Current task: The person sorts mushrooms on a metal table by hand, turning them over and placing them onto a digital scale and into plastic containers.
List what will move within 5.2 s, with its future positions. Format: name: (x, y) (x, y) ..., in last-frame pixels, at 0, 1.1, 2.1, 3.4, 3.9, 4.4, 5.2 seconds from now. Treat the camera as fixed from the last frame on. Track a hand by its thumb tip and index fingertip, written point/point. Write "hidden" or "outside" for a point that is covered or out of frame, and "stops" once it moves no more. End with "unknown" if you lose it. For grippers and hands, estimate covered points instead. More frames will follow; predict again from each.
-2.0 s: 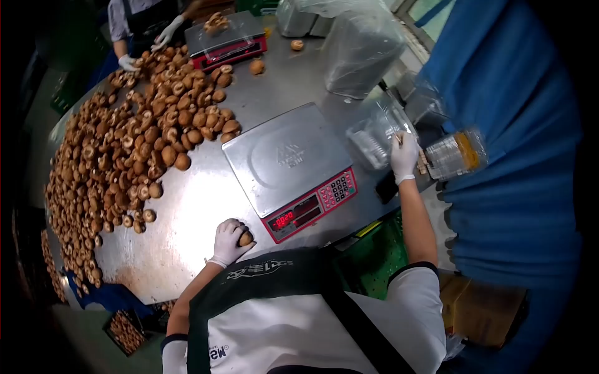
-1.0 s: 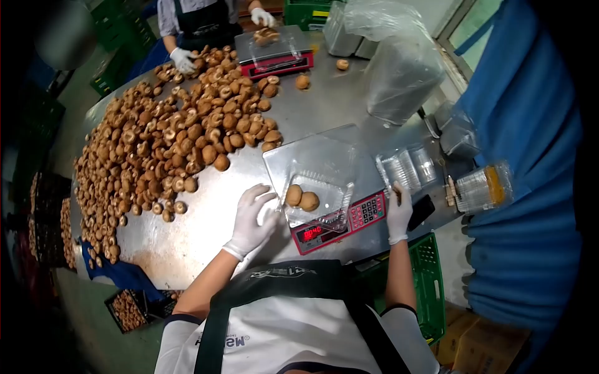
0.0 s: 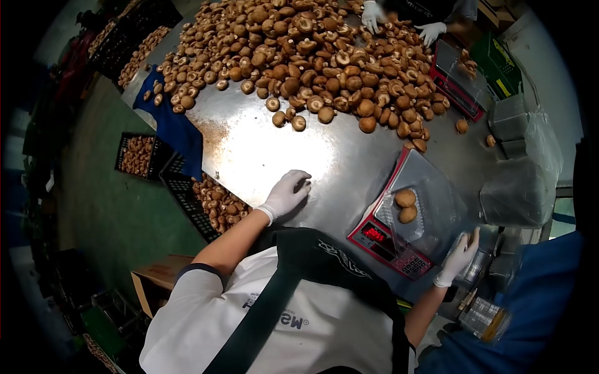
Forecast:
bunch of brown mushrooms: (342, 79) (323, 61) (284, 107) (273, 119) (274, 97) (283, 119) (263, 127)
left hand: (308, 188)/(307, 178) (293, 86)/(285, 75) (266, 141)/(262, 117) unknown
right hand: (467, 235)/(477, 228) (352, 69)/(367, 68) (327, 154)/(342, 133) (303, 150)/(303, 136) (275, 124)/(276, 105) (319, 156)/(326, 136) (295, 178)/(294, 173)

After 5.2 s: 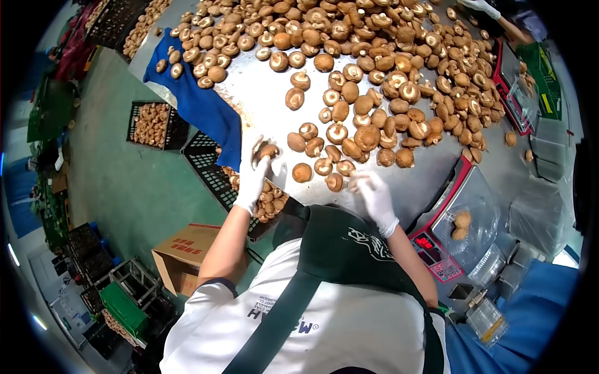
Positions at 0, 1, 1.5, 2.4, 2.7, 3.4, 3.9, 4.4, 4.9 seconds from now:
broad brown mushroom: hidden (314, 150) (278, 125) (233, 170) (272, 111) (294, 96) (317, 151) (355, 189) (302, 199)
left hand: (270, 156)/(265, 138) (325, 159)/(329, 142) (288, 127)/(284, 117) (242, 172)/(241, 167) (289, 114)/(278, 96) (308, 102)/(299, 92) (323, 137)/(346, 151) (364, 180)/(377, 203) (315, 192)/(320, 184)
right hand: (359, 182)/(357, 175) (382, 155)/(396, 158) (382, 192)/(386, 172) (328, 172)/(328, 154) (334, 168)/(341, 144) (354, 119)/(356, 102) (397, 145)/(377, 141) (387, 199)/(378, 187) (408, 194)/(378, 182)

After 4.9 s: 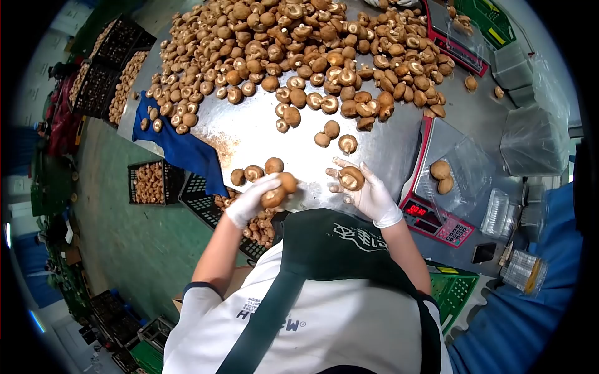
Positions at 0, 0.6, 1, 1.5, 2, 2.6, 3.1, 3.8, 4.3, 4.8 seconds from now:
brown shiitake mushroom: hidden hidden hidden hidden hidden hidden hidden (325, 110) (358, 152) (465, 181)
brown mushroom with pale stem: hidden hidden hidden hidden hidden hidden hidden hidden (351, 143) (458, 190)
round orange-brown mushroom: (351, 178) (368, 150) (379, 103) stops
round brown mushroom: (273, 166) (273, 166) (273, 166) (256, 180) hidden hidden hidden hidden hidden hidden
left hand: (281, 186)/(287, 181) (257, 149)/(256, 131) (299, 104)/(295, 86) (261, 162)/(257, 143) (229, 201)/(224, 187) (308, 103)/(304, 88) (346, 91)/(345, 82) (302, 94)/(328, 98) (337, 124)/(362, 136) (313, 194)/(321, 175)
right hand: (364, 160)/(335, 161) (356, 148)/(370, 137) (311, 141)/(318, 127) (309, 173)/(308, 153) (302, 163)/(302, 152) (333, 131)/(345, 108) (361, 79)/(365, 68) (346, 116)/(350, 101) (360, 150)/(369, 127) (462, 180)/(478, 163)

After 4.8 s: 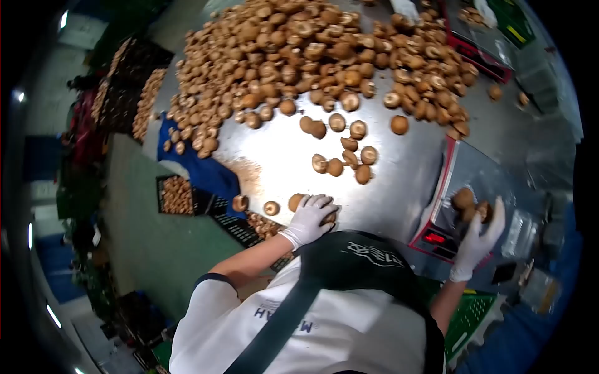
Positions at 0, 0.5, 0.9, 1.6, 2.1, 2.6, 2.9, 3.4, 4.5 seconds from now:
brown shiitake mushroom: (485, 211) (477, 225) stops
brown mushroom with pale stem: (477, 221) (462, 234) stops
left hand: (331, 223)/(339, 204) (293, 209)/(286, 192) (307, 138)/(302, 121) (326, 151)/(318, 139) (310, 141)/(303, 129) (328, 97)/(325, 85) (316, 145)/(318, 134) (309, 180)/(325, 171) (296, 124)/(290, 112)
right hand: (480, 215)/(498, 198) (336, 133)/(332, 115) (369, 96)/(361, 93) (339, 124)/(343, 112) (376, 119)/(375, 110) (354, 112)/(355, 101) (388, 137)/(386, 128) (359, 127)/(360, 121) (333, 117)/(327, 119)

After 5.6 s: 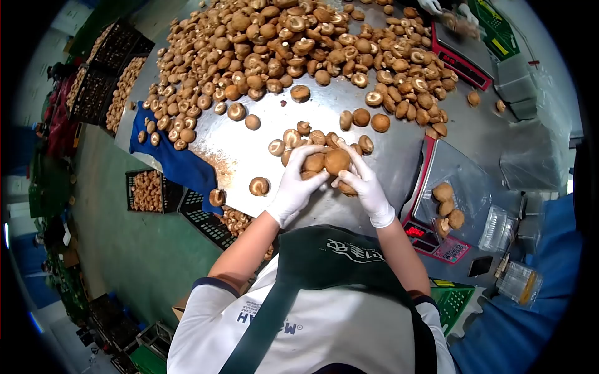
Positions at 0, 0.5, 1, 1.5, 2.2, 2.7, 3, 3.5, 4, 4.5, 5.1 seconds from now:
large brown mushroom: (337, 161) (364, 175) (370, 174) (364, 199) (471, 190) (459, 199) stops
brown mushroom with pale underside: (347, 187) (375, 209) (374, 204) (369, 221) (473, 230) (456, 230) stops
dark mushroom with white stem: (217, 197) (217, 197) (217, 197) (217, 197) (217, 197) (217, 197) (222, 191) (279, 183) (279, 188) stops
round orange-brown mushroom: (380, 122) (380, 122) (380, 122) (380, 122) (380, 122) (380, 122) (380, 122) (380, 122) (379, 120) (387, 139) (389, 137)
left hand: (325, 175)/(322, 148) (332, 188)/(343, 171) (338, 198)/(345, 178) (372, 214)/(381, 198) (467, 208)/(480, 189) (246, 237)/(238, 224) (232, 199)/(214, 186) (289, 181)/(270, 148) (297, 138)/(292, 121) (295, 139)/(293, 128) (291, 136)/(289, 129)
right hand: (340, 174)/(341, 143) (384, 189)/(367, 171) (381, 192)/(381, 176) (374, 211)/(381, 191) (466, 226)/(477, 213) (389, 213)/(403, 182) (362, 185)/(379, 158) (363, 168)/(374, 153) (378, 121)/(380, 116) (399, 137)/(379, 140) (401, 136)/(390, 132)

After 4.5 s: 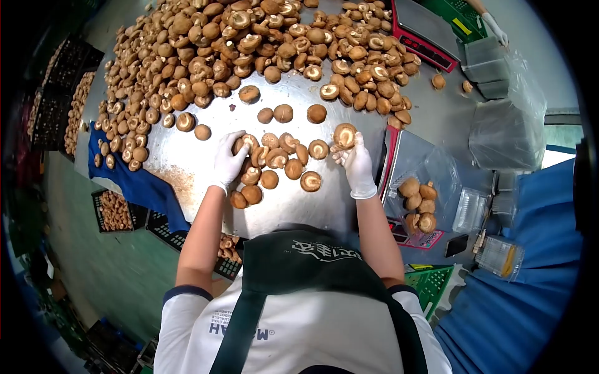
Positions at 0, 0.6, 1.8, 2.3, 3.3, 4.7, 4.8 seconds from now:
round orange-brown mushroom: (345, 136) (348, 133) (330, 155) (339, 160) hidden hidden hidden
round brown mushroom: (316, 113) (316, 113) (315, 108) (306, 121) (306, 121) hidden hidden
left hand: (247, 146)/(244, 135) (243, 143)/(240, 136) (315, 116)/(324, 103) (323, 160)/(326, 130) (280, 170)/(283, 141) (266, 118)/(262, 112) (253, 156)/(247, 140)
right hand: (359, 133)/(338, 138) (361, 132)/(349, 127) (326, 156)/(324, 141) (327, 157)/(328, 144) (302, 184)/(312, 146) (274, 148)/(269, 118) (260, 169)/(250, 140)

